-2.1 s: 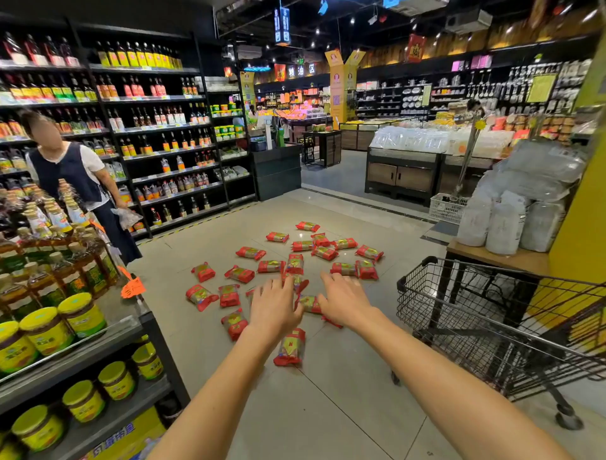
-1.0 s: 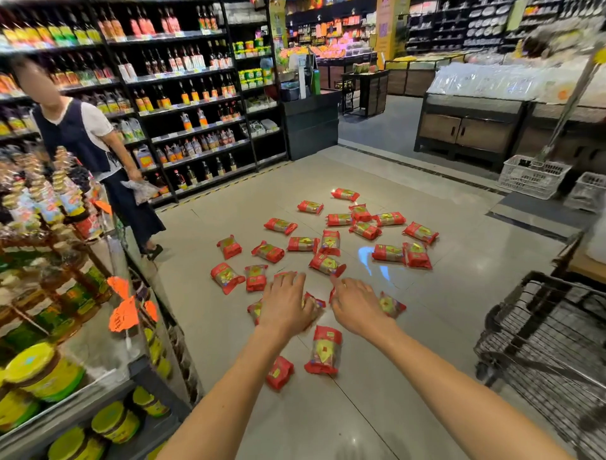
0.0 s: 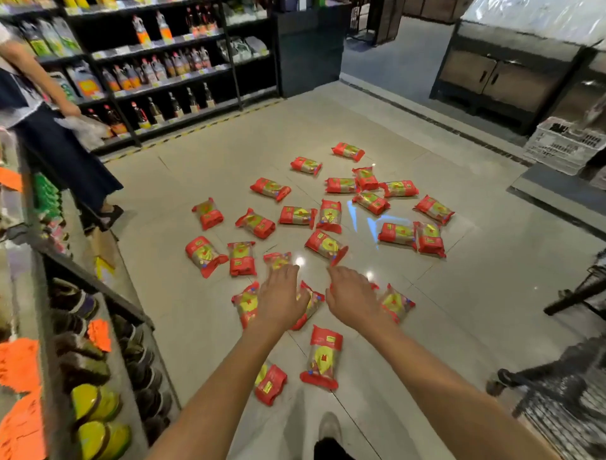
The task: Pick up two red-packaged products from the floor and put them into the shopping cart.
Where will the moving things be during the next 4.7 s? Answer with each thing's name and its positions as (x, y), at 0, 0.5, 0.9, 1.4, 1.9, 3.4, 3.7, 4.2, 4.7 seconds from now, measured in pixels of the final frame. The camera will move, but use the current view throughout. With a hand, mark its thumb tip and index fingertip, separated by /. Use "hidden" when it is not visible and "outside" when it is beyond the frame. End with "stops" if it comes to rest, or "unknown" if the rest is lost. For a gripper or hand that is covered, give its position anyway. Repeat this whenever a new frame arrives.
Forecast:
red and gold pack of paper cups: (269, 381) (269, 381) (269, 381) (261, 371) (260, 370) (296, 190) (357, 176) (520, 257) outside
red and gold pack of paper cups: (323, 358) (323, 358) (323, 358) (325, 354) (323, 354) (401, 207) (474, 208) outside outside
left hand: (304, 289)/(295, 267) (293, 322)/(286, 320) (288, 374)/(287, 378) (267, 381)/(264, 390) (266, 374)/(260, 383) (298, 210)/(276, 197) (358, 197)/(337, 183) (524, 284)/(505, 258) outside
right hand: (328, 288)/(330, 265) (322, 317)/(323, 311) (320, 366)/(321, 368) (320, 360)/(334, 365) (318, 357)/(330, 358) (406, 221)/(430, 199) (480, 222)/(512, 201) outside outside

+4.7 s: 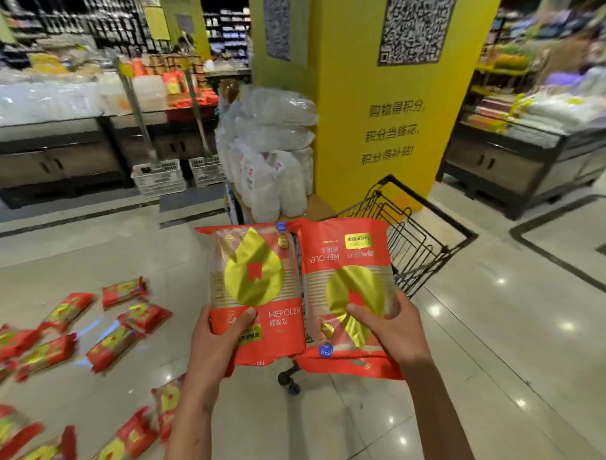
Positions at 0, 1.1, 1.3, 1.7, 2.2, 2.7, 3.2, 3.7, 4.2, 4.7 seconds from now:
red and gold pack of paper cups: (256, 292) (338, 220) (331, 249) (324, 287) (318, 318) (323, 324) (321, 320) (321, 320) (321, 320) hidden
red and gold pack of paper cups: (347, 294) (391, 210) (376, 233) (362, 272) (353, 301) (354, 301) (355, 295) (355, 295) hidden hidden
left hand: (253, 312)/(237, 302) (348, 213)/(332, 218) (345, 237)/(329, 245) (338, 272)/(325, 281) (330, 305)/(319, 312) (333, 306)/(321, 322) (328, 284)/(312, 281) (307, 222)/(289, 220) (306, 269)/(276, 274) (245, 409)/(198, 437)
right hand: (348, 313)/(367, 286) (393, 216)/(403, 210) (378, 235)/(386, 232) (364, 274)/(371, 270) (358, 306)/(360, 302) (355, 306)/(365, 304) (342, 273)/(336, 263) (310, 213)/(301, 207) (296, 249)/(269, 237) (227, 358)/(185, 353)

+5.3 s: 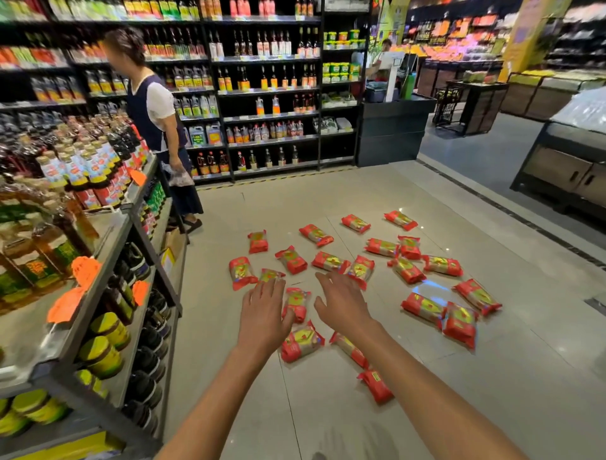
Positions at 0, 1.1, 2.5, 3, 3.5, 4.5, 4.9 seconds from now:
red and gold pack of paper cups: (258, 330) (258, 330) (258, 328) (270, 290) (288, 202) (334, 167) (370, 205)
red and gold pack of paper cups: (302, 342) (302, 342) (302, 336) (306, 293) (322, 204) (359, 177) (376, 235)
left hand: (289, 306)/(280, 287) (254, 231)/(247, 231) (260, 331)/(253, 336) (269, 288)/(262, 288) (284, 201)/(278, 198) (321, 164)/(322, 159) (350, 199)/(358, 193)
right hand: (316, 293)/(317, 268) (281, 233)/(288, 230) (298, 331)/(304, 345) (304, 291)/(313, 295) (318, 203)/(329, 205) (351, 173)/(370, 179) (365, 224)/(383, 241)

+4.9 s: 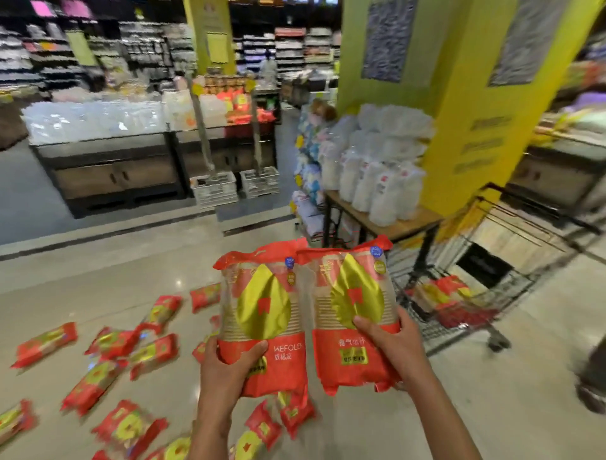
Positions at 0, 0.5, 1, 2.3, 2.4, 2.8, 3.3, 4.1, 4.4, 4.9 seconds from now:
red and gold pack of paper cups: (264, 321) (397, 290) (451, 269) (447, 260) (442, 271) (418, 305) (410, 326) (415, 311) stops
red and gold pack of paper cups: (353, 315) (482, 305) (528, 284) (496, 239) (491, 247) (471, 274) (468, 289) (469, 278) (492, 260) (492, 260)
left hand: (267, 345)/(242, 333) (409, 303)/(387, 294) (462, 276)/(441, 268) (471, 249)/(447, 260) (464, 259)/(444, 270) (432, 295)/(421, 299) (426, 317)/(414, 322) (434, 298)/(413, 298) (453, 263)/(440, 262) (457, 221)/(439, 219)
right hand: (355, 321)/(374, 306) (489, 308)/(505, 301) (533, 285)/(547, 285) (500, 239)/(499, 245) (496, 245)/(495, 252) (473, 271)/(476, 276) (472, 288)/(479, 287) (473, 276)/(472, 272) (467, 245)/(455, 247) (453, 215)/(437, 208)

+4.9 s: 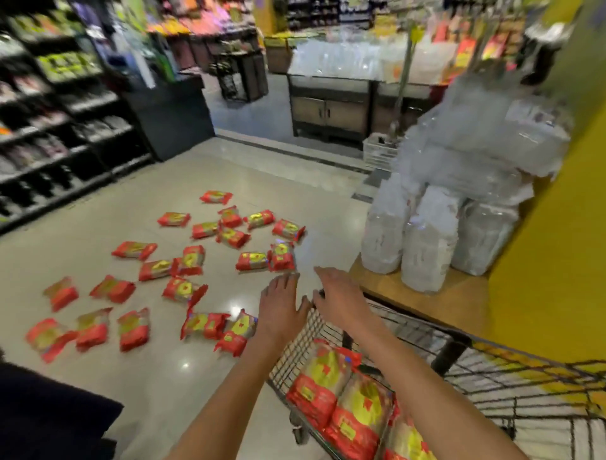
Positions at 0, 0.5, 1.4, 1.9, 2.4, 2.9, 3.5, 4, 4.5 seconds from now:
red and gold pack of paper cups: (205, 325) (205, 325) (205, 325) (205, 325) (205, 325) (202, 323) (194, 299) (174, 230) (156, 150)
red and gold pack of paper cups: (238, 333) (238, 333) (238, 333) (238, 333) (238, 333) (240, 327) (234, 298) (214, 228) (198, 155)
left hand: (299, 297)/(290, 276) (168, 290)/(153, 271) (141, 255)/(138, 237) (173, 268)/(166, 266) (201, 310)/(199, 321) (206, 322)/(210, 328) (194, 299)/(192, 308) (173, 234)/(166, 233) (156, 159)/(150, 157)
right hand: (308, 288)/(309, 264) (179, 280)/(179, 255) (173, 238)/(179, 228) (209, 257)/(217, 255) (231, 316)/(241, 321) (232, 324)/(245, 338) (230, 298)/(242, 301) (210, 227)/(226, 232) (193, 159)/(221, 163)

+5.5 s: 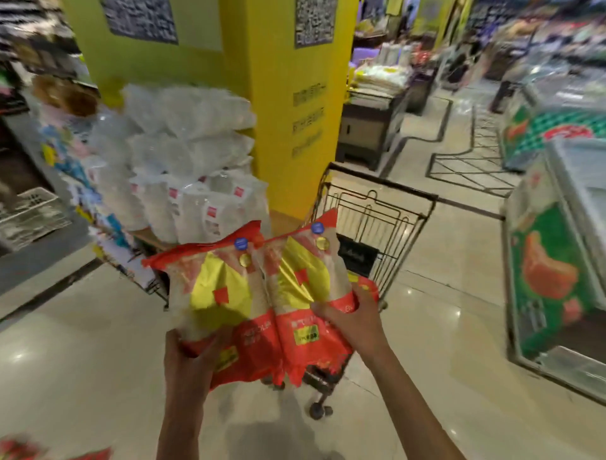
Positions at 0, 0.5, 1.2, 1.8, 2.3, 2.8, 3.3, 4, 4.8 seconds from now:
red and gold pack of paper cups: (223, 308) (336, 273) (325, 289) (316, 335) (320, 340) (335, 325) (335, 325) hidden hidden
red and gold pack of paper cups: (307, 294) (396, 259) (358, 261) (337, 306) (338, 308) (354, 284) hidden hidden hidden
left hand: (234, 335)/(204, 329) (343, 290)/(317, 285) (333, 292)/(312, 302) (327, 336)/(314, 352) (331, 342)/(323, 353) (323, 296)/(305, 303) (358, 355)/(340, 388) unknown
right hand: (311, 304)/(334, 284) (403, 268)/(412, 263) (360, 261)/(363, 263) (344, 306)/(347, 303) (344, 308)/(347, 301) (325, 280)/(312, 276) (327, 324)/(298, 328) outside unknown

